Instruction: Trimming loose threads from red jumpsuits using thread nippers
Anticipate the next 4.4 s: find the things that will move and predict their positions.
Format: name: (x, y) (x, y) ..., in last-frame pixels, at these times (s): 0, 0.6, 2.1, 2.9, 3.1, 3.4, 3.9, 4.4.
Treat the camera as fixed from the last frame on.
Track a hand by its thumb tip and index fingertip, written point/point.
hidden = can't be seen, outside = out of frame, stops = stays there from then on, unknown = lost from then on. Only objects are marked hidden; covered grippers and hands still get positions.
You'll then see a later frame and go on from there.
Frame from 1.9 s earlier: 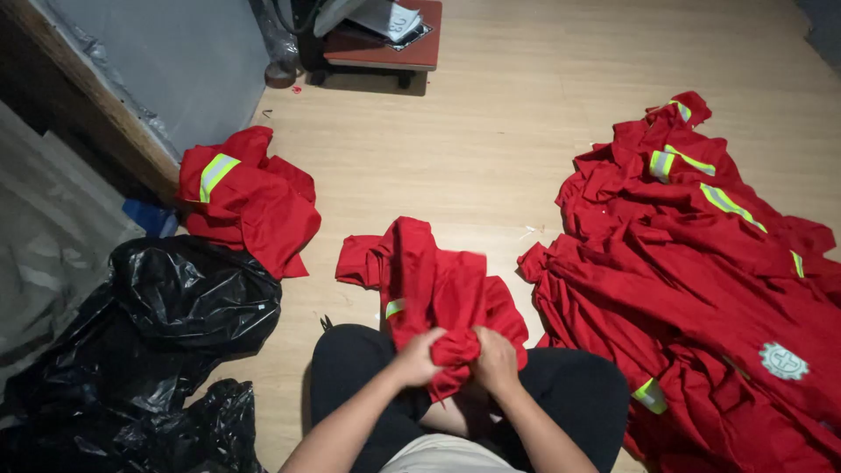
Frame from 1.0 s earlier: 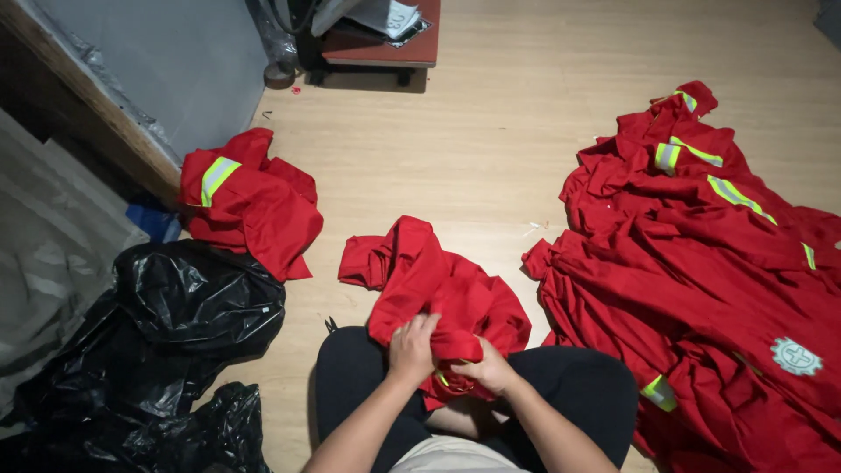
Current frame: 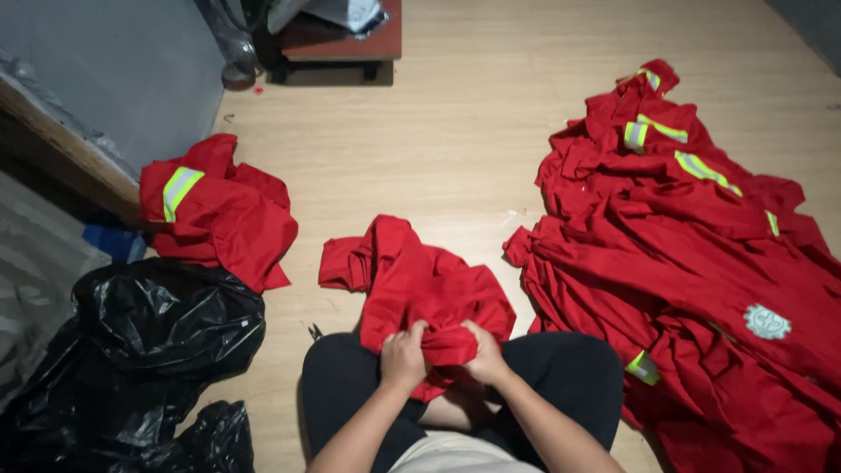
left hand: (425, 350)/(426, 324) (418, 339)/(423, 311) (411, 331)/(419, 310) (418, 338)/(424, 325) (429, 336)/(431, 323) (437, 325)/(435, 300) (440, 319)/(432, 299) (425, 294)/(413, 292)
right hand: (450, 348)/(451, 336) (446, 336)/(449, 314) (426, 361)/(424, 332) (433, 353)/(429, 321) (430, 316)/(436, 282) (432, 294)/(433, 265) (467, 275)/(463, 281) (476, 288)/(461, 270)

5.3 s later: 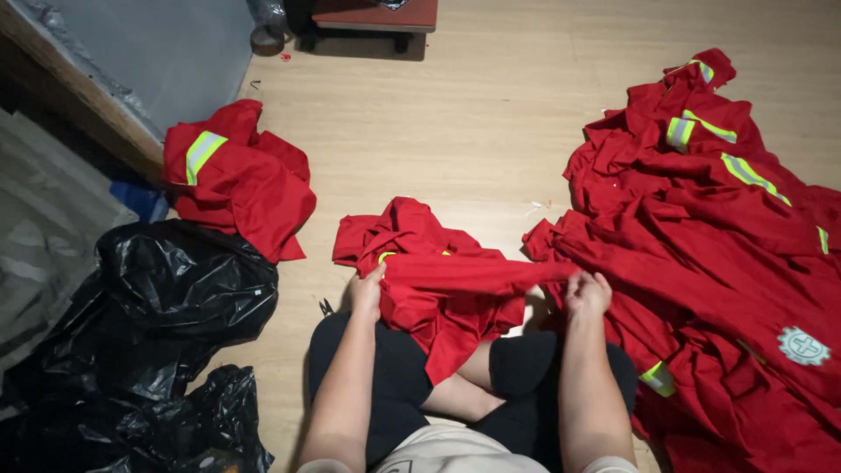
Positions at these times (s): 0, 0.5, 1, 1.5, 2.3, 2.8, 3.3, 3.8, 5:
left hand: (386, 263)/(376, 262) (398, 266)/(387, 265) (383, 266)/(374, 269) (373, 265)/(366, 273) (366, 264)/(360, 270) (364, 262)/(359, 269) (448, 268)/(410, 231) (483, 299)/(478, 278) (443, 269)/(454, 263)
right hand: (584, 270)/(599, 273) (497, 269)/(503, 261) (530, 259)/(534, 256) (520, 268)/(521, 263) (596, 268)/(598, 265) (534, 306)/(540, 289) (522, 271)/(529, 265) (516, 270)/(513, 260) (500, 263)/(502, 266)

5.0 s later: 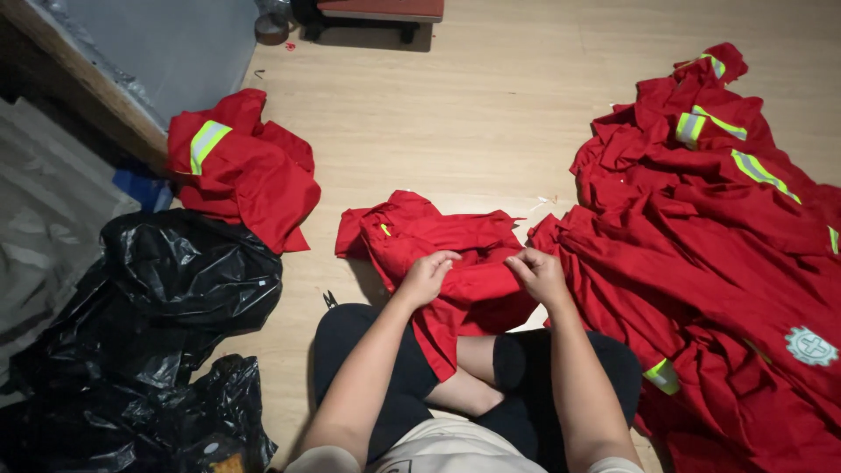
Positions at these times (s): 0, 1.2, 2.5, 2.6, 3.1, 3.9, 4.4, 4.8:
black thread nippers: (330, 301) (330, 301) (491, 275) (517, 271) (540, 294) (495, 307) (490, 306) (500, 300)
left hand: (448, 264)/(460, 257) (337, 272)/(327, 275) (484, 295)/(486, 282) (498, 293)/(498, 281) (489, 271)/(492, 265) (471, 295)/(468, 295) (473, 301)/(470, 301) (462, 292)/(462, 295)
right hand: (506, 258)/(508, 261) (510, 262)/(512, 263) (484, 282)/(485, 276) (511, 272)/(509, 277) (528, 298)/(533, 283) (491, 317)/(499, 301) (489, 314)/(496, 302) (498, 307)/(503, 297)

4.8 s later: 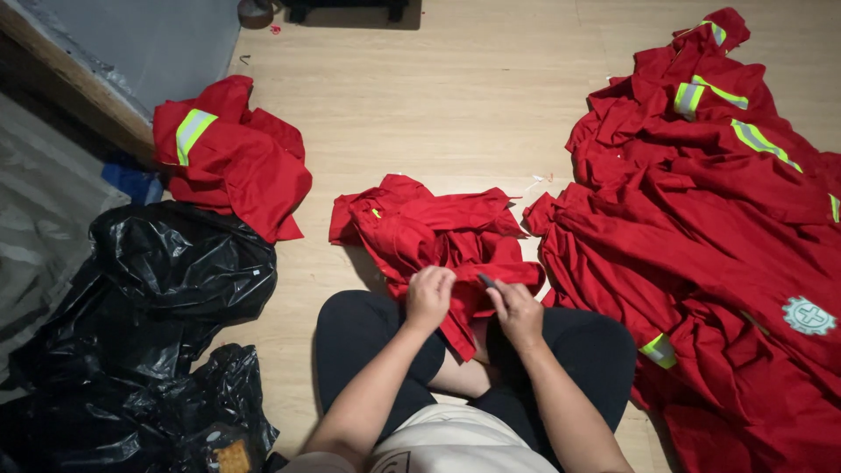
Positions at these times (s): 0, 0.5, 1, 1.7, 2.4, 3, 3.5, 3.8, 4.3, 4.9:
black thread nippers: (488, 282) (502, 282) (493, 284) (476, 283) (526, 279) (562, 237) (502, 261) (468, 275) (468, 267) (516, 256)
left hand: (452, 276)/(453, 279) (466, 282)/(468, 268) (459, 268)/(461, 270) (465, 272)/(465, 276) (437, 258)/(440, 259) (428, 240)/(427, 239) (401, 222)/(408, 224) (396, 225)/(403, 228) (370, 228)/(373, 228) (426, 279)/(396, 229)
right hand: (488, 290)/(494, 280) (500, 287)/(501, 274) (485, 291)/(494, 274) (478, 291)/(481, 279) (505, 286)/(513, 276) (544, 235)/(545, 236) (504, 263)/(497, 259) (450, 275)/(457, 258) (472, 258)/(472, 254) (503, 250)/(511, 244)

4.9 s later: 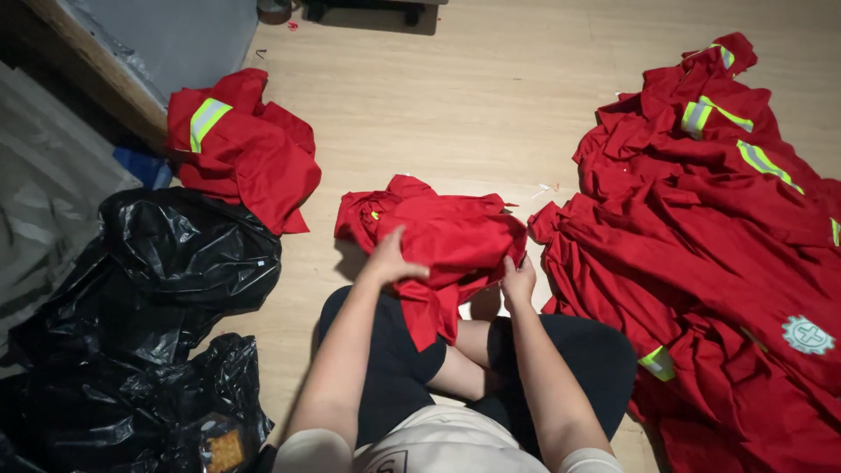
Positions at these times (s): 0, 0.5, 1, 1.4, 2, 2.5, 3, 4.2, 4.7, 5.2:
red jumpsuit with reflective stripes: (436, 242) (443, 239) (481, 225) (473, 233) (478, 246) (535, 246) (510, 239) (492, 242) stops
black thread nippers: (520, 261) (616, 230) hidden hidden hidden hidden hidden (452, 303) (472, 271) (493, 285)
left hand: (431, 278)/(403, 227) (448, 250)/(448, 249) (382, 204)/(362, 172) (429, 259)/(420, 234) (415, 239)/(412, 230) (364, 199)/(363, 198) (342, 257)/(366, 240) (459, 262)/(459, 262) (464, 276)/(465, 275) (458, 276)/(443, 254)
right hand: (508, 254)/(516, 248) (599, 218)/(618, 205) (568, 176)/(552, 143) (466, 268)/(476, 238) (528, 250)/(521, 248) (653, 224)/(634, 221) (681, 230)/(679, 235) (461, 294)/(459, 292) (466, 269)/(465, 264) (484, 276)/(482, 283)

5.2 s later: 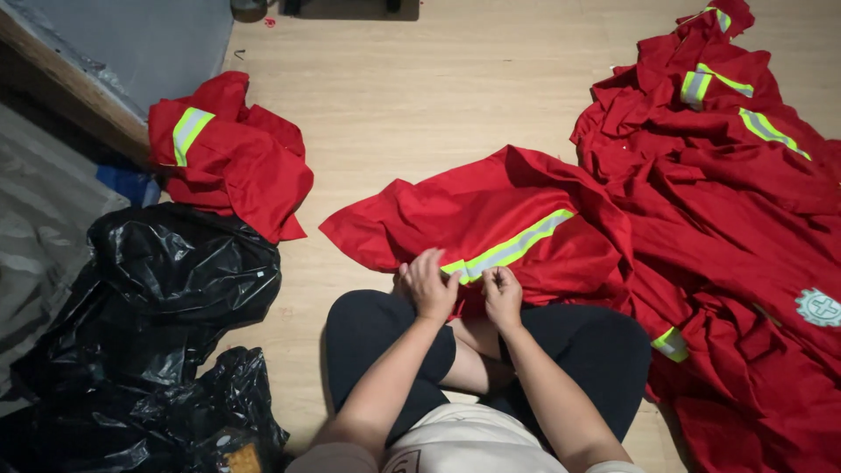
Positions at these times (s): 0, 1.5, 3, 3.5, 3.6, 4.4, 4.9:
red jumpsuit with reflective stripes: (493, 230) (487, 227) (515, 242) (523, 244) (516, 246) stops
black thread nippers: (497, 279) (468, 273) (522, 273) (560, 275) (563, 266) (567, 246) (561, 246)
left hand: (460, 272)/(444, 251) (458, 258)/(456, 257) (422, 238)/(417, 235) (482, 277)/(444, 244) (474, 262)/(438, 237) (466, 235)/(469, 237) (516, 271)/(510, 260)
right hand: (486, 270)/(485, 277) (473, 288)/(480, 266) (507, 274)/(510, 277) (542, 281)/(538, 271) (546, 276)/(539, 268) (558, 245)/(566, 247) (539, 247)/(540, 245)

